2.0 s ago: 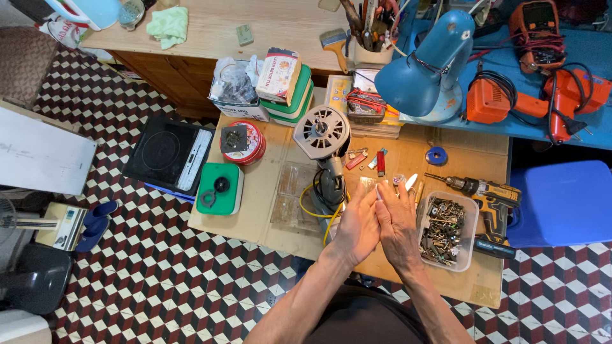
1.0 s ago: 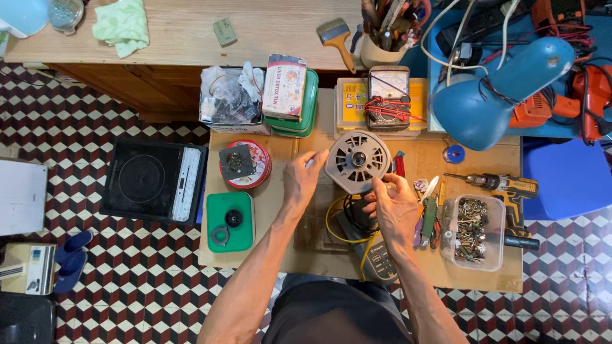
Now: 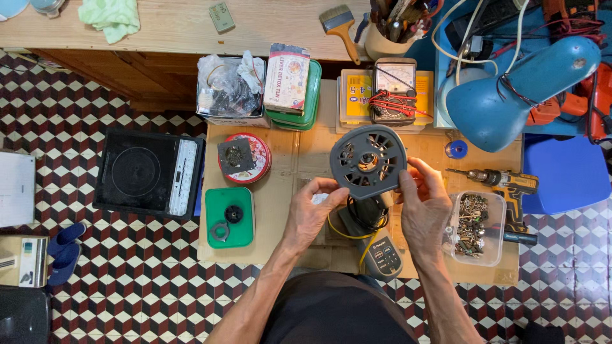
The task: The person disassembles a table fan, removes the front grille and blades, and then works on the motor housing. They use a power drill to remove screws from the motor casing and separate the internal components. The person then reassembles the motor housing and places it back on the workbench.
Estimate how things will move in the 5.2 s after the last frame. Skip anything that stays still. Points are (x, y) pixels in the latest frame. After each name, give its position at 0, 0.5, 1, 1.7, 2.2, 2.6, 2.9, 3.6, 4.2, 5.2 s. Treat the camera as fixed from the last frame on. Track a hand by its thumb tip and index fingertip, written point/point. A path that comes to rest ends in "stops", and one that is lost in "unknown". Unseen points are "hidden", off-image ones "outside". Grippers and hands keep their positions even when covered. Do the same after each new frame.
grey round vented motor cover: (368, 161) (293, 193) stops
yellow and black cordless drill: (510, 191) (510, 191) (510, 191) (510, 191) (510, 191) (509, 188) (548, 204) (518, 258) (467, 163) (471, 152)
crumpled white tissue: (320, 199) (267, 214) (327, 178) (316, 189) (326, 190) (314, 189) (310, 174) (337, 163) (342, 168) (344, 171)
left hand: (343, 192)/(341, 187) (278, 205)/(276, 205) (343, 175)/(331, 163) (333, 183)/(328, 175) (341, 182)/(320, 166) (327, 180)/(309, 168) (323, 164)/(307, 153) (354, 167)/(343, 143) (361, 171)/(351, 146) (364, 174)/(355, 152)
right hand: (401, 174)/(406, 159) (392, 216)/(396, 202) (401, 227)/(405, 216) (485, 245)/(488, 238) (495, 211)/(515, 206) (473, 206)/(490, 202) (508, 221)/(519, 222) (503, 274)/(524, 249) (452, 217)/(460, 202) (449, 224)/(462, 198)

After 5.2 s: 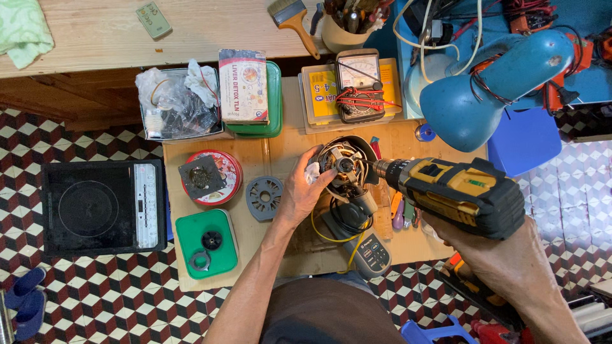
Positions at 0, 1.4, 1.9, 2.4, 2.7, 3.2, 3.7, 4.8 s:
yellow and black cordless drill: hidden (540, 260) (573, 281) (597, 286) (608, 290) hidden hidden (336, 281)
crumpled white tissue: (312, 172) (315, 173) (340, 164) hidden hidden hidden hidden hidden
left hand: (333, 172)/(320, 149) (338, 174)/(324, 151) (361, 177)/(345, 146) (360, 157)/(356, 151) (359, 158)/(356, 153) (378, 154)/(371, 150) (318, 164)/(312, 160) (333, 172)/(330, 164)
right hand: (425, 220)/(434, 190) (398, 192)/(394, 156) (400, 194)/(393, 157) (401, 192)/(397, 160) (403, 194)/(399, 159) (448, 220)/(450, 179) (410, 241)/(419, 217) (388, 220)/(393, 196)

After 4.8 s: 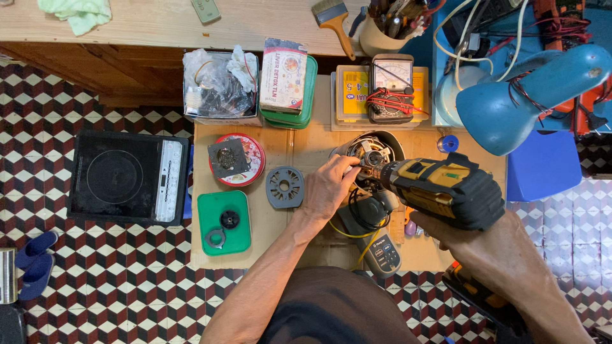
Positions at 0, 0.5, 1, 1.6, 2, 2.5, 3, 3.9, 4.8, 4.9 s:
yellow and black cordless drill: (447, 194) (445, 198) (441, 207) (443, 209) (439, 204) (433, 211) (432, 188) (418, 200) (414, 205) (413, 202)
left hand: (358, 171)/(356, 162) (360, 171)/(357, 162) (361, 168)/(361, 162) (364, 172)/(362, 166) (365, 173)/(361, 163) (367, 174)/(363, 167) (365, 175)/(361, 168) (367, 175)/(365, 166) (372, 168)/(370, 159) (372, 167)/(371, 159)
right hand: (412, 219)/(418, 198) (406, 221)/(412, 193) (404, 222)/(412, 196) (403, 221)/(414, 217) (403, 218)/(413, 212) (397, 223)/(412, 211) (400, 208)/(417, 199) (390, 215)/(412, 187) (382, 206)/(400, 200) (384, 208)/(401, 199)

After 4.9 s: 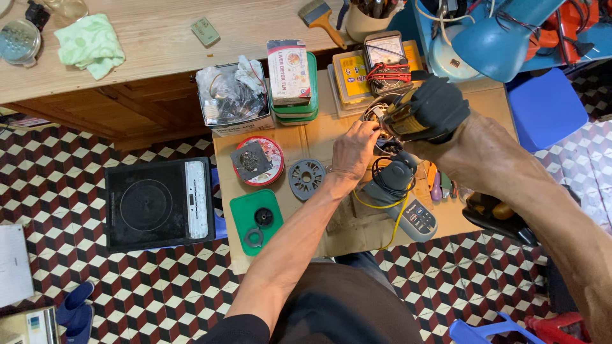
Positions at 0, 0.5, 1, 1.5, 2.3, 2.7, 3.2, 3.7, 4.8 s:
yellow and black cordless drill: (428, 113) (426, 131) (496, 214) (485, 239) (598, 197) (546, 131) (492, 135) (514, 130) (514, 130)
crumpled white tissue: hidden hidden (287, 207) (306, 217) (334, 231) (373, 242) (417, 210) (412, 188) hidden
left hand: (381, 131)/(378, 123) (380, 132)/(376, 124) (298, 198)/(294, 193) (244, 206)/(244, 204) (334, 217)/(327, 210) (373, 228)/(369, 232) (405, 197)/(409, 201) (420, 188)/(409, 191) (356, 165)/(347, 156)
right hand: (402, 144)/(415, 137) (401, 161)/(417, 148) (489, 203)/(486, 185) (480, 225)/(487, 208) (586, 189)/(572, 183) (531, 132)/(517, 133) (479, 147)/(478, 157) (430, 175)/(409, 183) (394, 170)/(402, 156)

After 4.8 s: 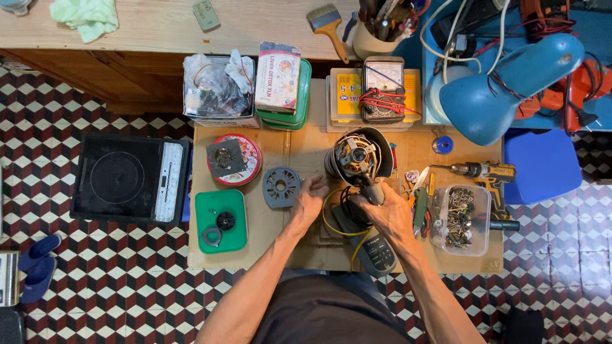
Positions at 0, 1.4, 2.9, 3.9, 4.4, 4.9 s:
grey fan motor housing with control base and wires: (365, 193) (304, 217) (384, 210) (401, 196) (403, 178) (403, 188)
crumpled white tissue: hidden hidden (439, 223) (457, 265) (463, 234) (453, 251)
left hand: (327, 186)/(321, 174) (306, 177)/(271, 146) (372, 183)/(329, 151) (351, 204)/(369, 155) (361, 192)/(367, 140) (358, 203)/(367, 147)
right hand: (360, 202)/(373, 189) (332, 199)/(307, 200) (436, 201)/(427, 203) (466, 237)/(457, 242) (468, 207)/(460, 216) (463, 220)/(458, 228)

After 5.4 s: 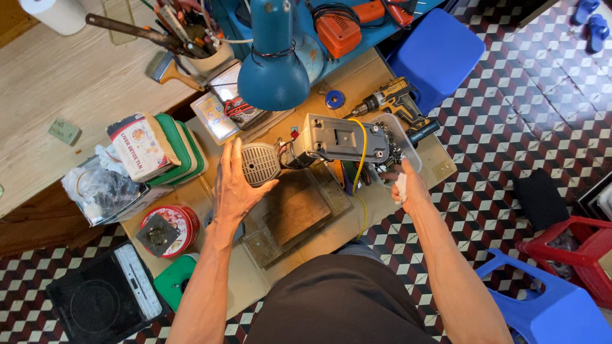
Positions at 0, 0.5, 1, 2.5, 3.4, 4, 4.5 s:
grey fan motor housing with control base and wires: (306, 148) (305, 152) (304, 159) (294, 153) (294, 145) (292, 147) (303, 149)
crumpled white tissue: (402, 186) (378, 216) hidden hidden (377, 95) (389, 100) (414, 152)
left hand: (275, 183)/(236, 138) (273, 189)/(233, 146) (275, 193)/(236, 150) (272, 178)/(226, 142) (269, 169)/(214, 139) (268, 167)/(213, 138) (276, 171)/(221, 139)
right hand: (406, 157)/(390, 164) (372, 192)/(367, 192) (389, 226)/(389, 227) (415, 79)/(422, 73) (371, 69)/(361, 82) (377, 79)/(369, 87) (416, 136)/(406, 134)

